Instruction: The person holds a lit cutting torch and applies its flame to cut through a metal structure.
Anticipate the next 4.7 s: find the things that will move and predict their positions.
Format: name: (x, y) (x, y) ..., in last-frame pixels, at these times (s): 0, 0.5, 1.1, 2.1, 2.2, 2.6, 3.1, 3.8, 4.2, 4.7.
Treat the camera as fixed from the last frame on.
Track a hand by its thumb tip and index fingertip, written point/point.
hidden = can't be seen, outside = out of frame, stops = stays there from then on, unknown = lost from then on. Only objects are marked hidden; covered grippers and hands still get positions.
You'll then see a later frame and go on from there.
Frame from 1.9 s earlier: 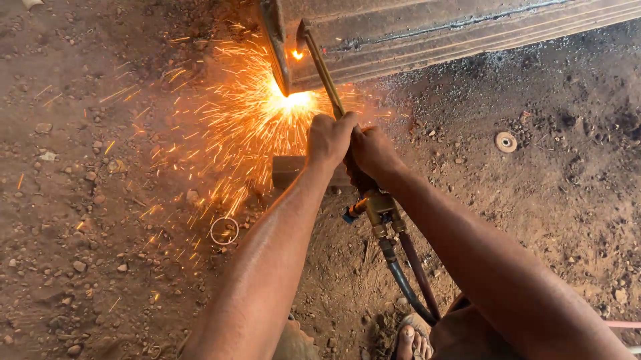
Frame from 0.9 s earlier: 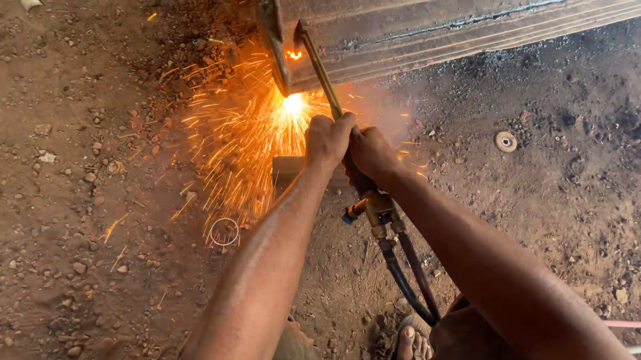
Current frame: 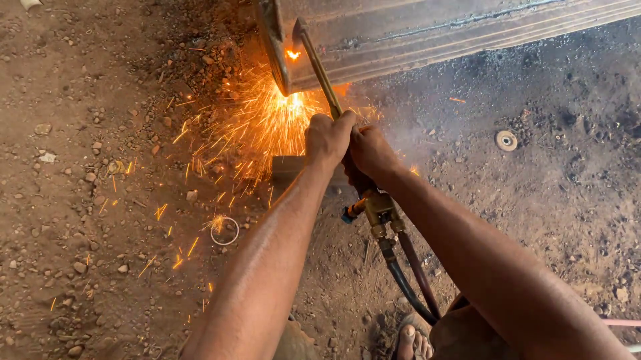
brass cutting torch with hoses: (358, 173) (357, 173) (357, 174) (358, 174) (357, 174) (356, 175) (355, 173) (354, 173) (353, 173) (324, 179)
left hand: (351, 114)/(343, 136) (351, 113)/(345, 136) (350, 115)/(346, 134) (351, 114)/(345, 136) (350, 114)/(342, 133) (350, 114)/(339, 134) (347, 113)/(336, 130) (345, 113)/(340, 133) (345, 113)/(341, 135) (326, 122)/(320, 143)
right hand: (346, 126)/(349, 156) (346, 125)/(347, 156) (344, 130)/(347, 156) (344, 129)/(348, 159) (344, 130)/(348, 159) (344, 127)/(348, 158) (341, 128)/(343, 156) (337, 135)/(343, 156) (339, 130)/(342, 156) (316, 156)/(315, 156)

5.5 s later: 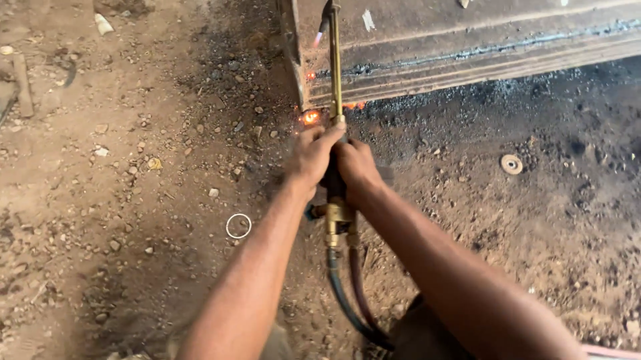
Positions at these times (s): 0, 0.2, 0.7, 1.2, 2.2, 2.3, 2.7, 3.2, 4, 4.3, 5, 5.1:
brass cutting torch with hoses: (337, 172) (356, 164) (351, 172) (343, 166) stops
left hand: (340, 125)/(338, 142) (359, 118)/(353, 137) (356, 129)/(350, 148) (342, 117)/(336, 146) stops
right hand: (333, 142)/(326, 144) (352, 134)/(344, 151) (350, 142)/(341, 156) (348, 124)/(329, 148) (348, 126)/(332, 150) (348, 126)/(332, 150) (348, 130)/(334, 151) (347, 134)/(334, 150) (347, 132)/(334, 151) (348, 132)/(335, 151) stops

